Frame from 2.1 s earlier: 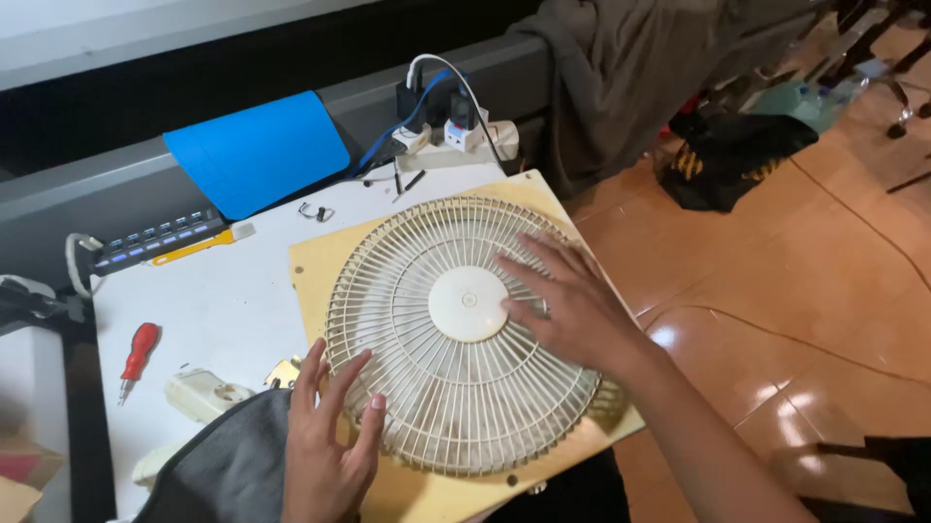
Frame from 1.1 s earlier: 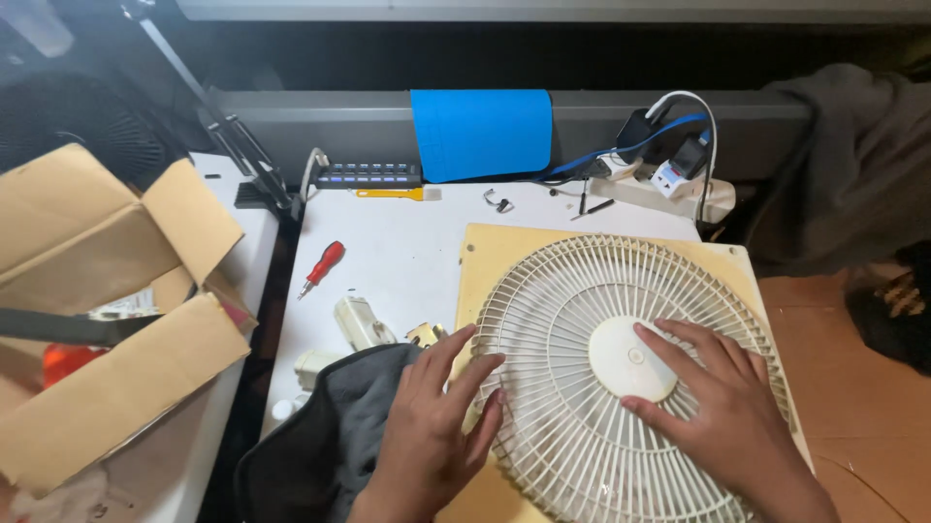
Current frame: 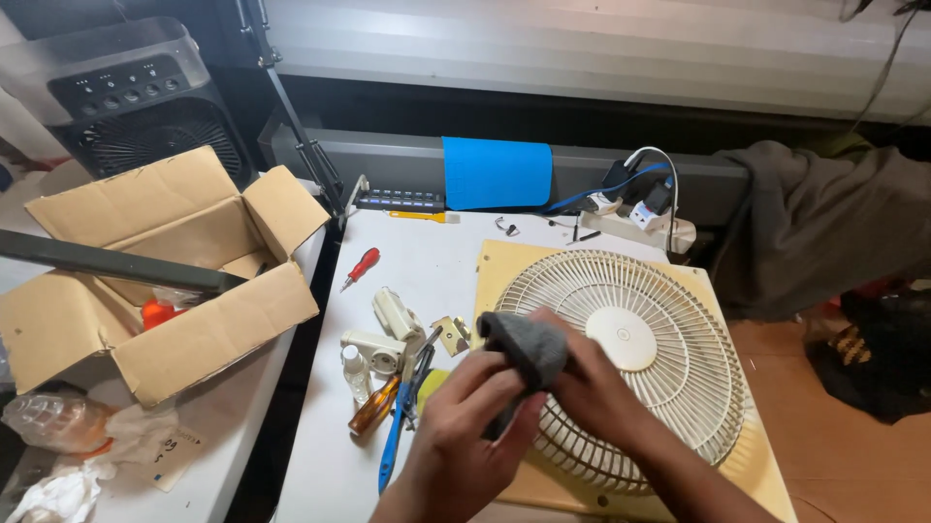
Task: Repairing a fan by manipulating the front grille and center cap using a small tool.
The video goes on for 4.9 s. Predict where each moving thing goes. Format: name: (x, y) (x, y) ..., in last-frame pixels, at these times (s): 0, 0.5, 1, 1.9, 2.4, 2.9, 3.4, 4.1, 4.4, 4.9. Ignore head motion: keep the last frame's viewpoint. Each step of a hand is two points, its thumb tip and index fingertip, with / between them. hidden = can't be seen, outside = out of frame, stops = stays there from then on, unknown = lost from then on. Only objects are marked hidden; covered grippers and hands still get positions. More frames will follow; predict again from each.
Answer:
gray microfiber cloth: (516, 357) (458, 243) (494, 147) (414, 265) stops
small clear spray bottle: (356, 373) (357, 371) (353, 373) (458, 357) (574, 327) (560, 329) (511, 385) (477, 407) (468, 431) (481, 473)
left hand: (539, 394)/(535, 387) (368, 390)/(345, 354) (371, 383)/(349, 356) (481, 370)/(471, 307) (587, 341)/(605, 289) (567, 348)/(586, 298) (505, 385)/(532, 339) (465, 401)/(485, 367) (457, 427)/(476, 391) (479, 460)/(489, 433)
right hand: (528, 355)/(525, 356) (474, 203)/(471, 186) (540, 79)/(552, 55) (586, 292)/(584, 264) (596, 302)/(584, 298) (614, 278)/(590, 295) (652, 252)/(628, 273) (650, 259)/(629, 275) (643, 268)/(622, 278) (644, 267)/(625, 276)

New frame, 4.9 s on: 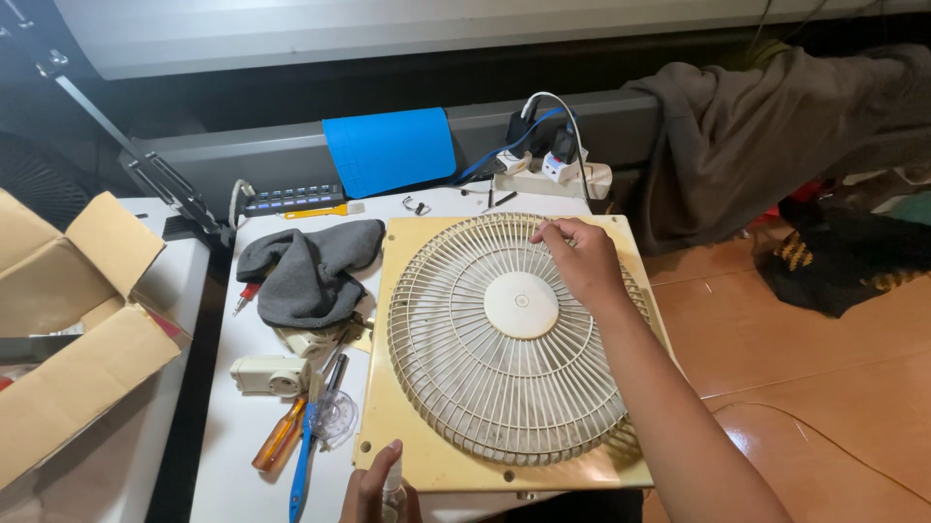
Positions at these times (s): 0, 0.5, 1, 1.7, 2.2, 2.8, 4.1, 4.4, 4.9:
yellowed square fan with round white grille: (521, 305) (520, 305) (540, 314) (544, 313) (536, 315) (530, 310) stops
small clear spray bottle: (393, 491) (374, 447) (432, 473) (441, 465) (448, 481) (391, 484) (517, 392) (504, 399) (456, 378)
small blue-handled brush: (304, 450) (304, 450) (304, 450) (304, 450) (304, 450) (304, 450) (259, 476) (340, 361) (343, 352)
left hand: (394, 476)/(398, 446) (385, 434)/(370, 391) (448, 478)/(437, 422) (446, 479)/(448, 419) (473, 505)/(454, 451) (421, 478)/(390, 427) (259, 484)/(242, 479) (299, 352)/(303, 356) (299, 335)/(335, 346)
right hand: (546, 230)/(530, 243) (548, 242)/(555, 228) (549, 250)/(554, 229) (593, 242)/(598, 250) (570, 241)/(582, 230) (542, 268)/(559, 228) (507, 356)/(479, 301) (480, 397)/(479, 311) (447, 385)/(420, 341)

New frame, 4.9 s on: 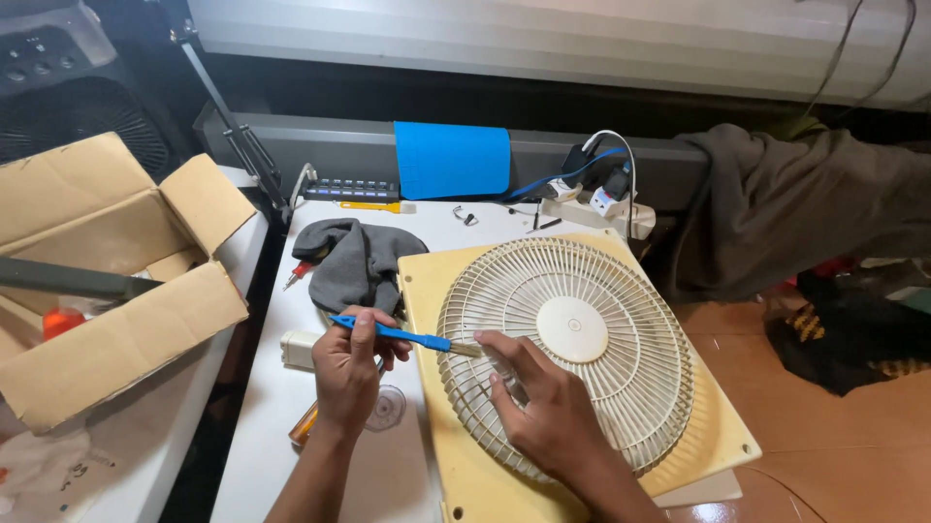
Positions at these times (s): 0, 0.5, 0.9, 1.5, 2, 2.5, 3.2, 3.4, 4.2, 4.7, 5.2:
small clear spray bottle: (508, 378) (491, 381) (486, 381) (484, 377) (483, 373) (483, 375) (487, 372) (487, 372) (482, 379) (432, 326) (397, 337)
small blue-handled brush: (402, 336) (389, 337) (384, 338) (370, 327) (364, 339) (369, 336) (373, 338) (373, 334) (369, 338) (297, 365) (295, 365)
left hand: (366, 312)/(393, 329) (351, 311)/(378, 327) (347, 313)/(376, 329) (324, 311)/(355, 320) (334, 303)/(335, 342) (341, 300)/(342, 336) (335, 316)/(350, 330) (322, 310)/(352, 326) (334, 300)/(343, 339) (255, 363)/(286, 369) (255, 366)/(285, 370)
right hand: (496, 384)/(480, 337) (489, 383)/(467, 346) (487, 382)/(465, 348) (486, 389)/(462, 346) (485, 382)/(464, 344) (485, 391)/(459, 350) (485, 387)/(462, 347) (484, 390)/(458, 350) (481, 390)/(448, 349) (417, 353)/(421, 319) (389, 363)/(389, 319)

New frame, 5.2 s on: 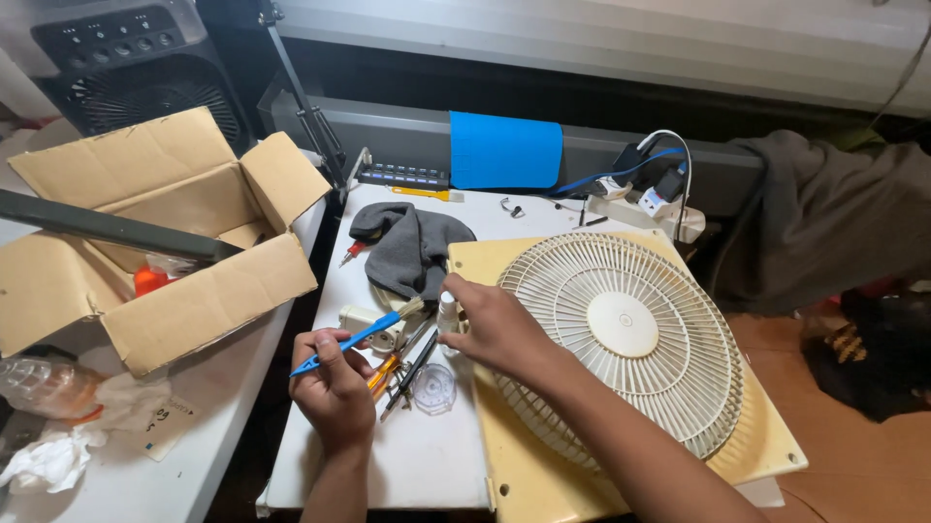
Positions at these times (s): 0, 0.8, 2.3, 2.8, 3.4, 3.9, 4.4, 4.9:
small blue-handled brush: (358, 338) (352, 341) (600, 328) (599, 332) (597, 331) (609, 346) (605, 354) (577, 319)
left hand: (322, 337)/(347, 343) (357, 332)/(351, 340) (614, 342)/(608, 335) (612, 344)/(608, 340) (618, 339)/(610, 336) (624, 356)/(611, 350) (619, 350)/(627, 356) (590, 328)/(584, 290)
right hand: (441, 345)/(443, 303) (575, 361)/(561, 343) (638, 297)/(627, 291) stops

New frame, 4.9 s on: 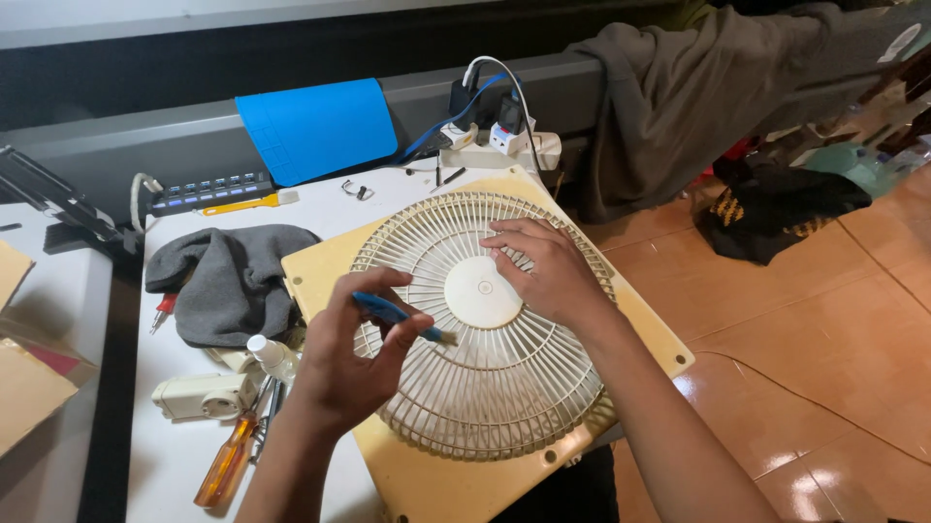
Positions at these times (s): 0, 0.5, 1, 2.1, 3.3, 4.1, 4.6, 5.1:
small blue-handled brush: (403, 318) (429, 332) (413, 332) (421, 332) (414, 332) (404, 324) stops
left hand: (422, 322)/(398, 283) (458, 346)/(444, 340) (445, 340)/(438, 343) (435, 324)/(429, 330) (428, 325)/(420, 332) (426, 317)/(418, 324) (421, 324)/(410, 329) (419, 321)/(413, 326)

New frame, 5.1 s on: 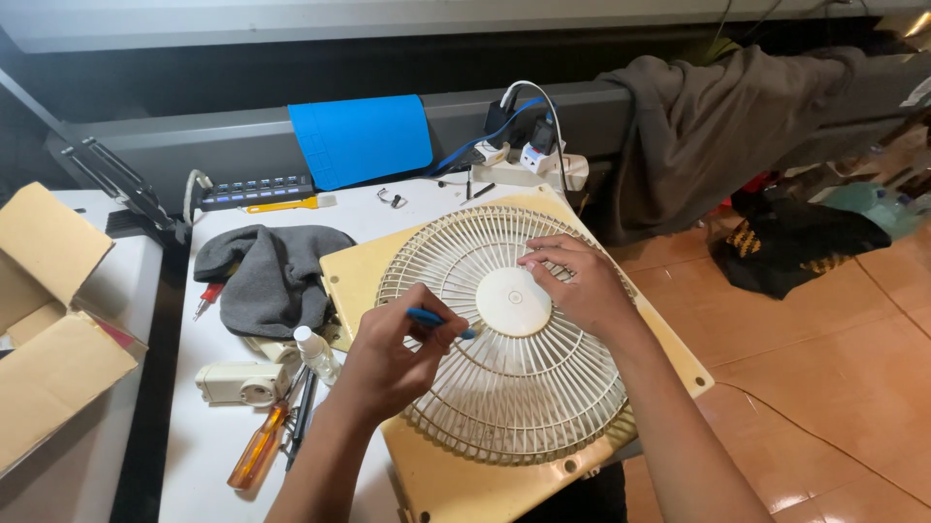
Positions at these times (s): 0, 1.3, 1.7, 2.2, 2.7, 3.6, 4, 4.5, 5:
yellowed square fan with round white grille: (514, 301) (514, 301) (514, 301) (514, 301) (514, 301) (513, 300) (527, 295) (533, 295) (537, 295)
left hand: (456, 321)/(451, 326) (457, 317)/(457, 317) (468, 318)/(471, 318) (457, 311)/(464, 315) (462, 313)/(466, 321) (461, 313)/(465, 316) (470, 317)/(470, 315) (474, 318)/(476, 317) (475, 317)/(477, 320)
right hand: (530, 265)/(522, 262) (532, 266)/(525, 262) (532, 265)/(524, 262) (532, 266)/(524, 262) (533, 264)/(525, 262) (497, 340)/(513, 269) (516, 332)/(527, 263) (571, 256)/(587, 231) (620, 244)/(628, 264)

